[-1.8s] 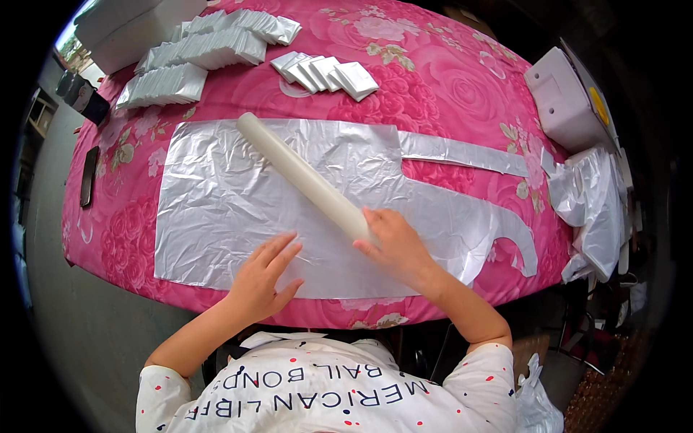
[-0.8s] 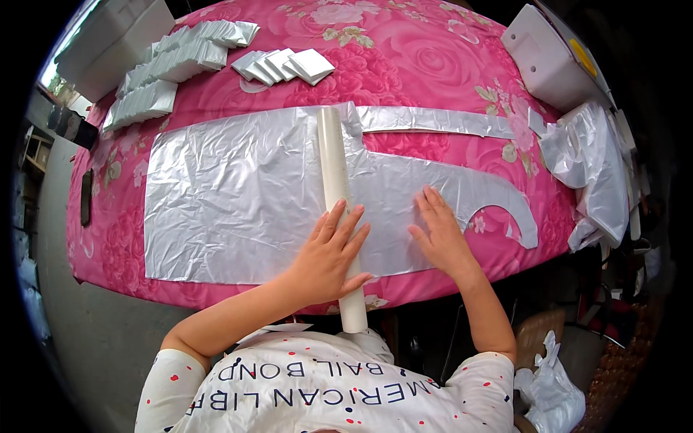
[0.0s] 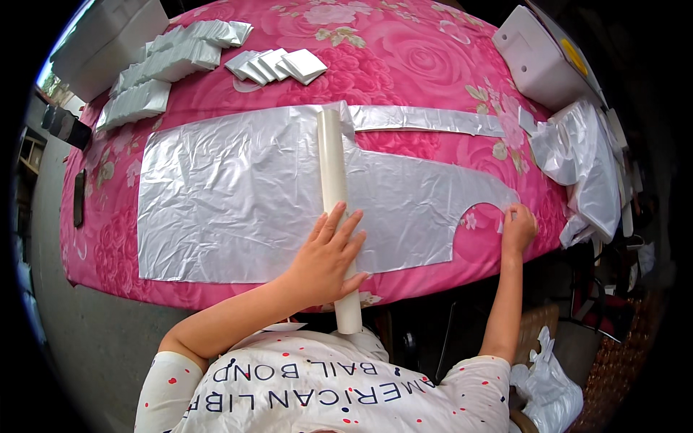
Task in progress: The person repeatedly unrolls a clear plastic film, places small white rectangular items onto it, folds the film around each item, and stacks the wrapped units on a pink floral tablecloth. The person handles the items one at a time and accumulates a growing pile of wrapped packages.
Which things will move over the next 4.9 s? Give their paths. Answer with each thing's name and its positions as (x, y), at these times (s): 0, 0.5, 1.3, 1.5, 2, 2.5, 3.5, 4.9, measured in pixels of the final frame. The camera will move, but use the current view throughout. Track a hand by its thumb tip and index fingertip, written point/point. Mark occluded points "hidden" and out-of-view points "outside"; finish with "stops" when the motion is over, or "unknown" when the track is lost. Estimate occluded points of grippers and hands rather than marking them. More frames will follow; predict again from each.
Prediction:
white plastic tube: (338, 219) (343, 219) (341, 219) (343, 220) (341, 219) (338, 215) (338, 215) (178, 231)
thin white plastic apron: (314, 198) (299, 199) (266, 196) (261, 197) (260, 197) (263, 198) (251, 190) (221, 199)
left hand: (363, 275)/(360, 235) (352, 254)/(357, 248) (214, 219)/(218, 192) (305, 226)/(312, 190) (329, 235)/(325, 198) (330, 234)/(326, 198) (344, 235)/(333, 197) (136, 244)/(154, 235)
right hand: (509, 210)/(513, 208) (343, 299)/(347, 275) (350, 316)/(360, 308) (354, 316)/(361, 307) (345, 284)/(366, 284) (361, 109)/(343, 114) (177, 204)/(180, 178) (183, 277)/(173, 256)

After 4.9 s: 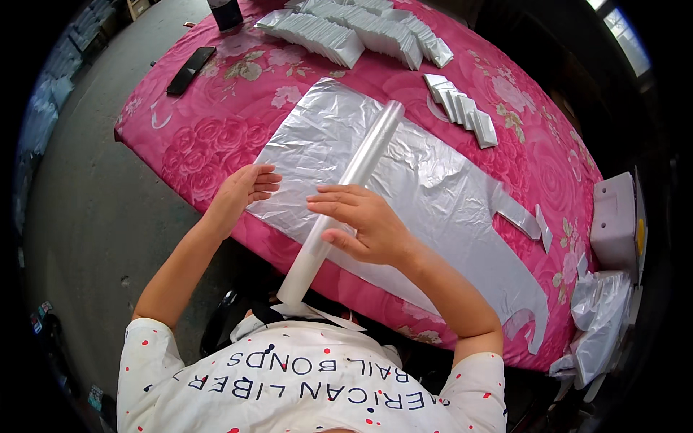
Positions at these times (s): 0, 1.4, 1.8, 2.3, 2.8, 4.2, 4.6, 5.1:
white plastic tube: (343, 197) (350, 189) (338, 226) (328, 254) (304, 274) (376, 237) (374, 238) (438, 145)
thin white plastic apron: (352, 181) (369, 163) (356, 210) (349, 238) (389, 218) (413, 201) (400, 204) (397, 212)
left hand: (255, 165)/(274, 168) (315, 277)/(324, 265) (303, 262)/(307, 273) (289, 299)/(292, 292) (268, 312)/(277, 303) (359, 320)/(386, 277) (362, 331)/(384, 284) (356, 317)/(384, 287)
right hand: (320, 241)/(311, 212) (339, 170)/(346, 159) (368, 173)/(370, 168) (421, 179)/(417, 186) (462, 173)/(461, 180) (452, 159)/(453, 156) (403, 269)/(401, 233) (454, 170)/(455, 141)

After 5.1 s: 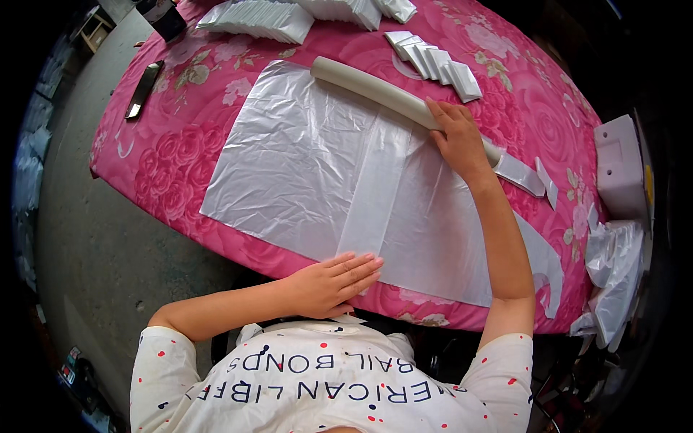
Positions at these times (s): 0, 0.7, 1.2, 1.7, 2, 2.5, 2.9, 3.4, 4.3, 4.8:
white plastic tube: (412, 107) (397, 132) stops
thin white plastic apron: (377, 189) (371, 212) (377, 208) (383, 182) (384, 180) (385, 175) (374, 214) (372, 215) (378, 192) (385, 176)
left hand: (353, 309)/(376, 273) (344, 290)/(360, 248) (355, 235)/(364, 204) (370, 238)/(381, 198) (376, 273)/(400, 229) (385, 237)/(382, 174) (341, 259)/(368, 222) (327, 311)/(356, 276) (351, 207)/(358, 185) (381, 239)/(379, 187)
right hand: (435, 132)/(429, 100) (382, 234)/(371, 213) (387, 225)/(381, 212) (396, 186)/(392, 198) (396, 178)/(392, 194) (386, 197)/(391, 204) (391, 239)/(383, 216) (386, 243)/(375, 226) (391, 206)/(388, 209) (387, 194)/(392, 201)

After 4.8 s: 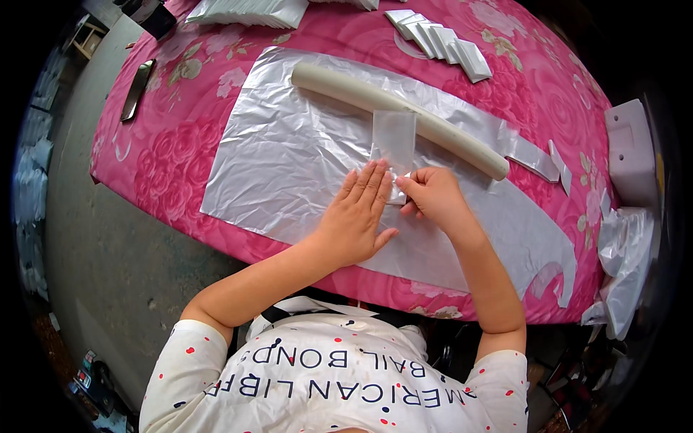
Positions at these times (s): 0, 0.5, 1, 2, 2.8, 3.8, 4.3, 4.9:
thin white plastic apron: (393, 162) (391, 159) (381, 212) (383, 179) (374, 182) (467, 63) (455, 63) (434, 58)
small bunch of folded white packets: (439, 42) (439, 42) (439, 42) (439, 42) (439, 42) (439, 42) (423, 42) (431, 37)
left hand: (391, 229)/(388, 174) (375, 202)/(385, 165) (353, 241)/(380, 223) (376, 196)/(362, 140) (322, 249)/(337, 247) (307, 206)/(317, 170) (398, 33)/(376, 31) (431, 37)/(421, 33)
right hand: (396, 182)/(402, 188) (404, 190)/(400, 158) (399, 231)/(389, 217) (395, 183)/(401, 198) (366, 186)/(375, 153) (477, 61)/(475, 60) (456, 61)/(473, 61) (435, 45)/(444, 46)

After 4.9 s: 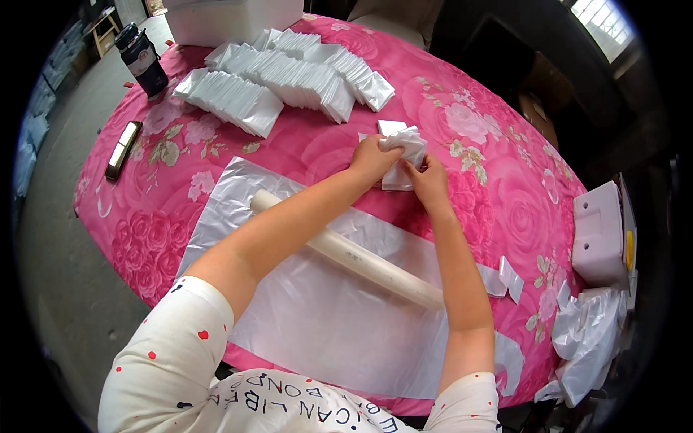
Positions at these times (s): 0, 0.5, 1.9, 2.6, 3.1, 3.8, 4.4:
small bunch of folded white packets: (398, 152) (395, 149) (333, 326) (342, 335) (332, 325) (283, 172) (275, 114)
left hand: (399, 150)/(391, 143) (395, 147)/(378, 134) (346, 348)/(318, 272) (323, 323)/(350, 289) (325, 333)/(323, 281) (289, 198)/(281, 176) (284, 137)/(270, 132)
right hand: (400, 161)/(411, 159) (395, 160)/(404, 159) (321, 328)/(351, 286) (340, 335)/(360, 289) (332, 330)/(357, 278) (305, 184)/(306, 151) (281, 157)/(304, 119)

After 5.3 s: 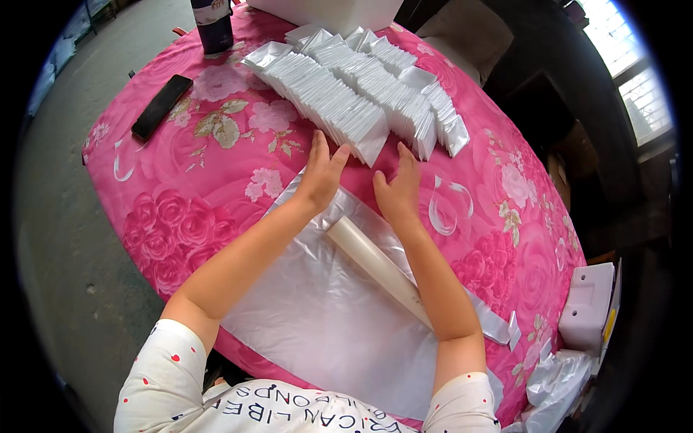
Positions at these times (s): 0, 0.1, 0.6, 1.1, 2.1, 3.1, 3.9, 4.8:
white plastic tube: (387, 277) (387, 277) (387, 277) (387, 277) (387, 277) (387, 277) (394, 337) (403, 356)
right hand: (374, 170)/(404, 145) (404, 166)/(430, 145) (403, 146)/(425, 132) (419, 151)/(445, 131) (439, 136)/(471, 122) (439, 228)/(451, 205) (400, 388)/(421, 369) (490, 398)/(505, 392)

